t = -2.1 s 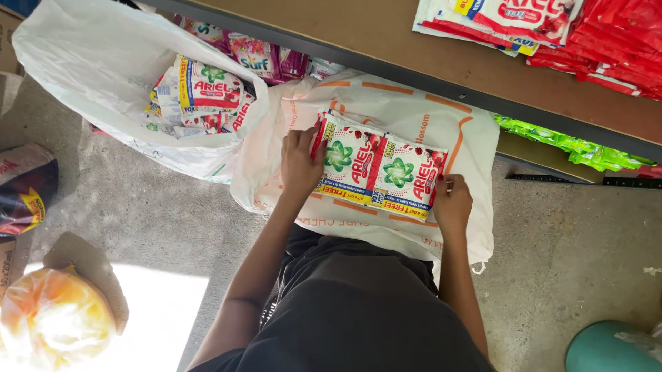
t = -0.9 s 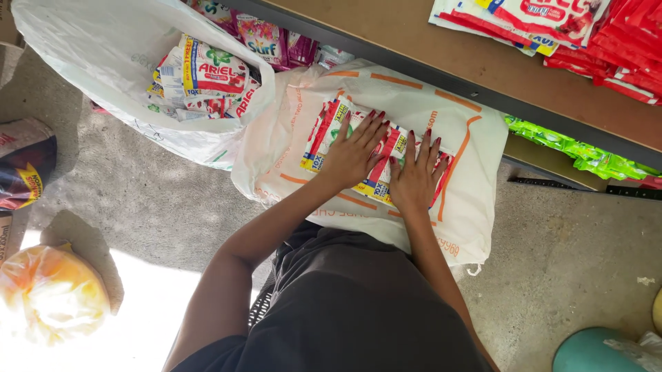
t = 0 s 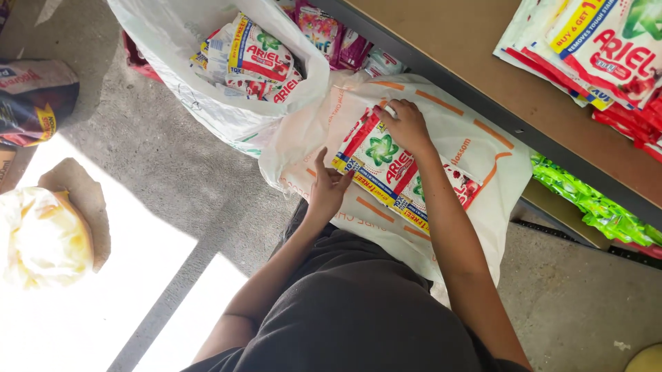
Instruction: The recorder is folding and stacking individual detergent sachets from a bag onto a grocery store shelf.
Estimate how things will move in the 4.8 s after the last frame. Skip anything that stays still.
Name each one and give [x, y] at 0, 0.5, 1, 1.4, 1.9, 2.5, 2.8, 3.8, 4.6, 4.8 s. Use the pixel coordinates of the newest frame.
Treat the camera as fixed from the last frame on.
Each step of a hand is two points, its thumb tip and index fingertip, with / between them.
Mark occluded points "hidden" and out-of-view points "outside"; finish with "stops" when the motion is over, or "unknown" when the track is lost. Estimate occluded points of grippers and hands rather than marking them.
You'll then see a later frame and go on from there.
Ariel detergent sachet strip: [403, 174] [411, 174] [415, 175] [413, 176] [412, 176] [413, 174] stops
left hand: [349, 175]/[325, 151] [352, 169]/[349, 155] [351, 170]/[350, 160] [357, 175]/[351, 157] [356, 176]/[355, 170] [362, 158]/[368, 148] [366, 159]/[367, 155] [380, 153]/[381, 148] [384, 144]/[384, 139] [384, 139]/[386, 138]
right hand: [378, 112]/[385, 112] [409, 115]/[407, 124] [412, 115]/[411, 123] [413, 114]/[413, 121] [415, 113]/[415, 119] [415, 114]/[413, 119] [418, 113]/[413, 119] [412, 114]/[424, 107] [420, 112]/[412, 105] [418, 111]/[417, 104]

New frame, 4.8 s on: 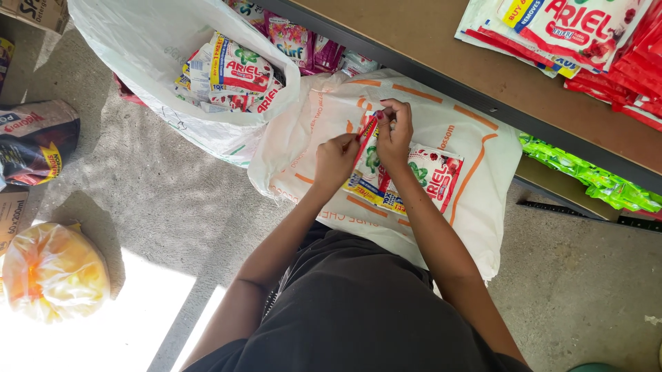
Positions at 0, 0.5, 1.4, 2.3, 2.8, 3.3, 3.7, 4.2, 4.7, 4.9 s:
Ariel detergent sachet strip: [393, 170] [396, 171] [401, 176] [405, 174] [479, 111] outside outside outside outside outside
left hand: [357, 141]/[360, 139] [361, 144]/[357, 132] [375, 162]/[367, 152] [371, 156]/[368, 156] [375, 135]/[389, 121] outside outside outside outside outside
right hand: [382, 109]/[380, 102] [367, 109]/[369, 102] [434, 191]/[439, 191] [454, 187]/[454, 180] [616, 89]/[626, 56] outside outside outside outside outside

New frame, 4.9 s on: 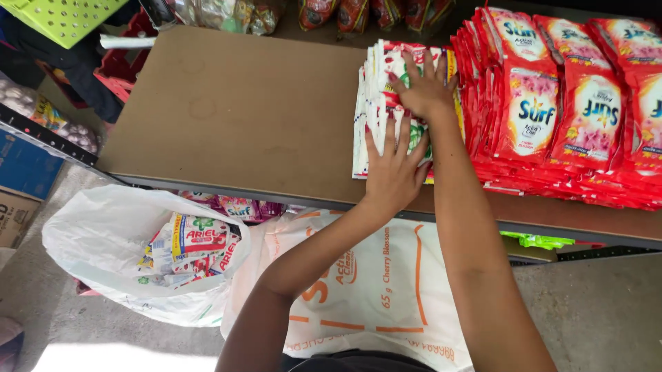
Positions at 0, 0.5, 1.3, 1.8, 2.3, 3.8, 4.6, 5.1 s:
Ariel detergent sachet strip: [416, 105] [419, 115] [426, 116] [421, 108] [414, 111] [403, 112] [399, 101] [405, 105]
left hand: [425, 166]/[423, 133] [418, 167]/[409, 128] [398, 160]/[383, 126] [393, 158]/[378, 126] [393, 152]/[375, 125] [383, 152]/[355, 133] [385, 151]/[356, 134] [384, 158]/[358, 134]
right hand: [392, 82]/[405, 57] [416, 69]/[418, 29] [398, 126]/[397, 98] [397, 133]/[393, 102] unknown

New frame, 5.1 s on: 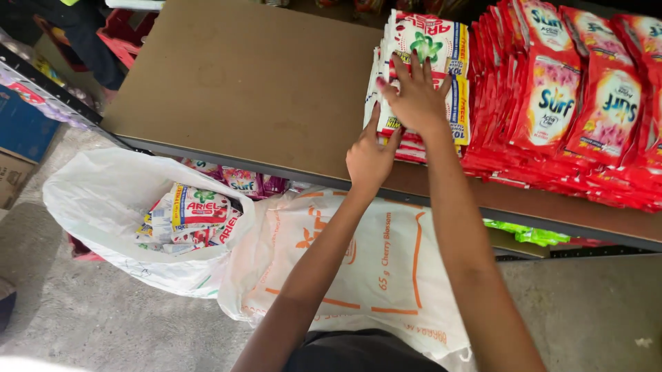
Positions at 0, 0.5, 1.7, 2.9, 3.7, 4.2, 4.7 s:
Ariel detergent sachet strip: [425, 76] [423, 67] [409, 119] stops
Ariel detergent sachet strip: [200, 207] [200, 207] [200, 207] [194, 210] [268, 250] [297, 271] [282, 267]
left hand: [397, 132]/[373, 106] [394, 127]/[371, 102] [190, 197]/[176, 194] [200, 244]/[186, 241] [262, 257]/[249, 251] [272, 289]/[277, 286] [225, 264]/[239, 270]
right hand: [383, 83]/[395, 52] [385, 20]/[395, 2] [389, 180]/[386, 136] [368, 311]/[366, 284] [387, 281]/[344, 280] [411, 238]/[408, 255] [361, 280]/[350, 262]

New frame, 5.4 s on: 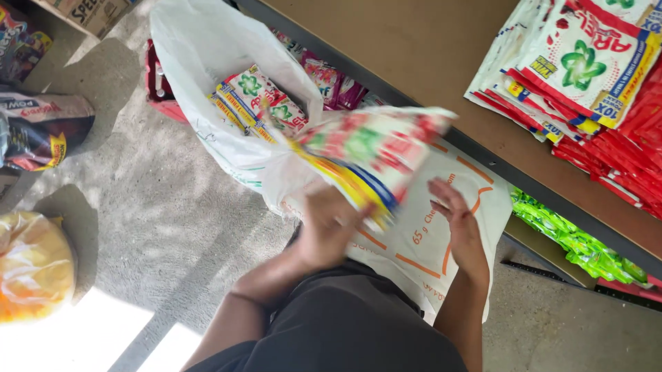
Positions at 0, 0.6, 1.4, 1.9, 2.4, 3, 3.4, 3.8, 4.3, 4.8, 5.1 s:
Ariel detergent sachet strip: [357, 160] [358, 205] [383, 201] [409, 224] [430, 236] stops
left hand: [369, 210]/[361, 221] [365, 250]/[370, 254] [360, 218]/[354, 209] [390, 244]/[368, 196] [419, 228]/[423, 210] [416, 223]/[419, 211] [413, 216]/[417, 211] [411, 213]/[413, 209] [412, 209]/[416, 211] [442, 217]/[442, 217] [440, 217]/[439, 217]
right hand: [467, 209]/[443, 185] [428, 235]/[430, 221] [431, 191]/[431, 189] [438, 241]/[454, 218] [463, 239]/[475, 230] [454, 242]/[461, 235] [457, 235]/[462, 231] [456, 233]/[459, 230] stops

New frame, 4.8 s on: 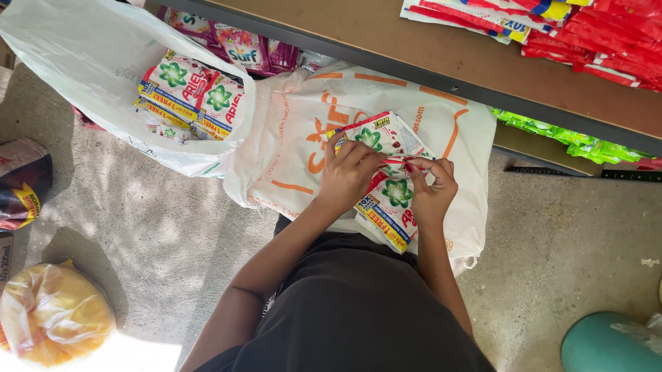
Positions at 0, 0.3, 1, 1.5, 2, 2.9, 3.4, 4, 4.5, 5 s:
Ariel detergent sachet strip: [385, 180] [384, 180] [384, 181] [384, 181] [387, 182] [385, 181] [383, 181] [383, 179] [376, 178] [317, 196]
left hand: [383, 157]/[384, 156] [382, 156]/[381, 157] [380, 155]/[383, 155] [386, 156]/[386, 154] [388, 157]/[387, 156] [386, 155]/[388, 153] [360, 152]/[361, 150] [322, 152]/[316, 156] [295, 127]/[323, 131] [357, 130]/[376, 136]
right hand: [407, 162]/[408, 161] [407, 163]/[408, 160] [397, 156]/[395, 153] [396, 157]/[394, 156] [419, 158]/[419, 157] [397, 156]/[397, 154] [401, 153]/[402, 155] [397, 134]/[396, 140] [405, 145]/[409, 161] [301, 122]/[291, 145]

